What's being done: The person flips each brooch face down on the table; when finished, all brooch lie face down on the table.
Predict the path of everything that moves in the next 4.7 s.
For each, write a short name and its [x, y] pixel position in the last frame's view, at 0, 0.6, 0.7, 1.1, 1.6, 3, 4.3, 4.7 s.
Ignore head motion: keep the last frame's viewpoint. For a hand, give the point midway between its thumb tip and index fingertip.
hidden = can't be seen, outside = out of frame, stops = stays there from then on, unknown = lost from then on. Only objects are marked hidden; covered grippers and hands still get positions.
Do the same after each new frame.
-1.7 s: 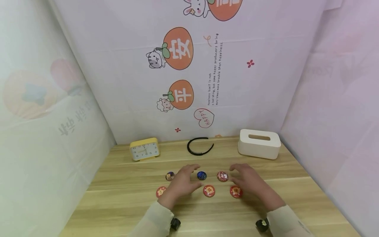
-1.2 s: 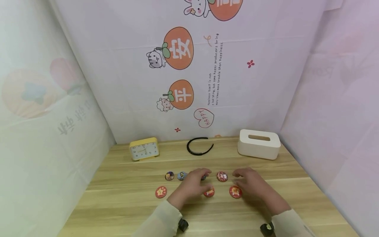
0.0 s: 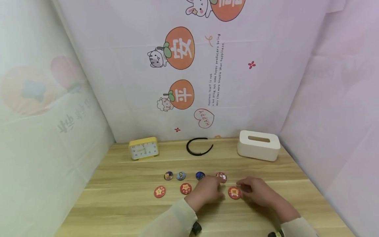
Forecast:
red brooch with gold character: [235, 192] [235, 192] [234, 192] [235, 193] [242, 192] [256, 191] stops
left hand: [229, 189] [230, 191] [231, 191] [235, 193] [243, 194] [257, 193] [258, 187] [258, 188]
right hand: [242, 189] [241, 192] [240, 192] [240, 193] [248, 192] [261, 192] stops

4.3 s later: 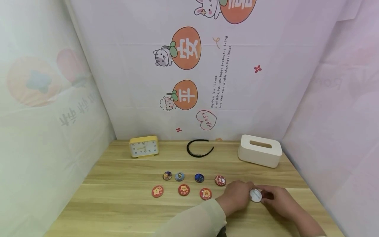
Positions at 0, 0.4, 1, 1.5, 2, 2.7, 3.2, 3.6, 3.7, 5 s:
red brooch with white cat: [220, 180] [220, 180] [220, 180] [221, 180] [221, 180] [230, 191] [237, 198] [238, 199] [239, 199] [240, 195]
left hand: [258, 193] [258, 194] [256, 198] [239, 182] [225, 181] [233, 193] [240, 199] [240, 200] [240, 200] [240, 194]
right hand: [261, 194] [262, 195] [262, 197] [262, 197] [262, 197] [262, 197] [258, 195] [244, 199] [242, 199] [246, 195]

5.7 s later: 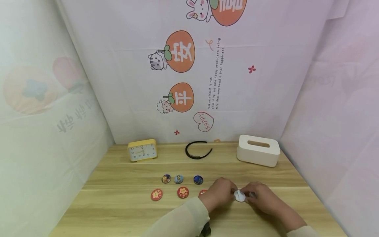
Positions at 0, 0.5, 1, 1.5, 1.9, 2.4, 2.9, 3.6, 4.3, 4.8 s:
red brooch with gold emblem: [204, 194] [204, 195] [205, 196] [211, 195] [218, 195] [220, 196] [221, 196] [222, 192] stops
left hand: [240, 197] [228, 191] [209, 195] [213, 195] [220, 195] [221, 196] [223, 197] [224, 193] [223, 187] [224, 191]
right hand: [245, 196] [246, 195] [246, 195] [246, 195] [242, 192] [228, 196] [226, 197] [228, 192] stops

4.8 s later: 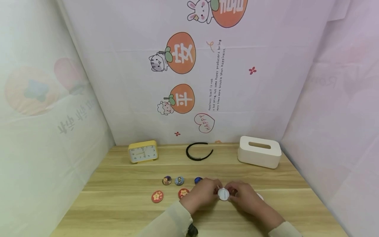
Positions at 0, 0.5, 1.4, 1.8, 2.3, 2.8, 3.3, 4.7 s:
dark blue brooch: [198, 180] [198, 180] [200, 182] [200, 182] [203, 189] [206, 194] [207, 195] [210, 193]
left hand: [225, 193] [226, 197] [210, 183] [203, 182] [206, 189] [209, 194] [210, 194] [212, 190]
right hand: [229, 194] [230, 196] [231, 196] [231, 197] [231, 196] [231, 196] [222, 195] [217, 192]

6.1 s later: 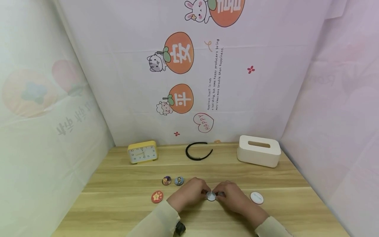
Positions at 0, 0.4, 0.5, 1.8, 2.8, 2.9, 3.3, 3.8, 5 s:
left hand: [214, 196] [211, 192] [206, 189] [194, 194] [198, 197] [198, 197] [198, 192] [199, 190] [187, 185]
right hand: [218, 195] [218, 195] [218, 195] [218, 195] [202, 197] [202, 197] [204, 192] [204, 191] [203, 198]

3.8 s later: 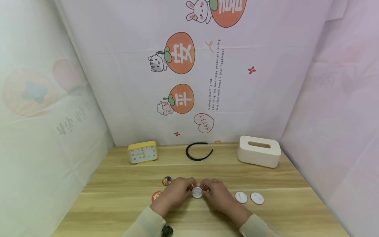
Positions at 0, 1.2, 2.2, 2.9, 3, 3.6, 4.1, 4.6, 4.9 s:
light blue cartoon brooch: [180, 180] [180, 180] [181, 183] [183, 195] [183, 195] [183, 196] [183, 197] [183, 192] [183, 193]
left hand: [199, 190] [187, 185] [183, 184] [186, 196] [186, 196] [185, 198] [186, 198] [185, 192] [185, 191]
right hand: [204, 191] [204, 198] [204, 198] [204, 198] [204, 197] [194, 196] [189, 198] [190, 192] [191, 192]

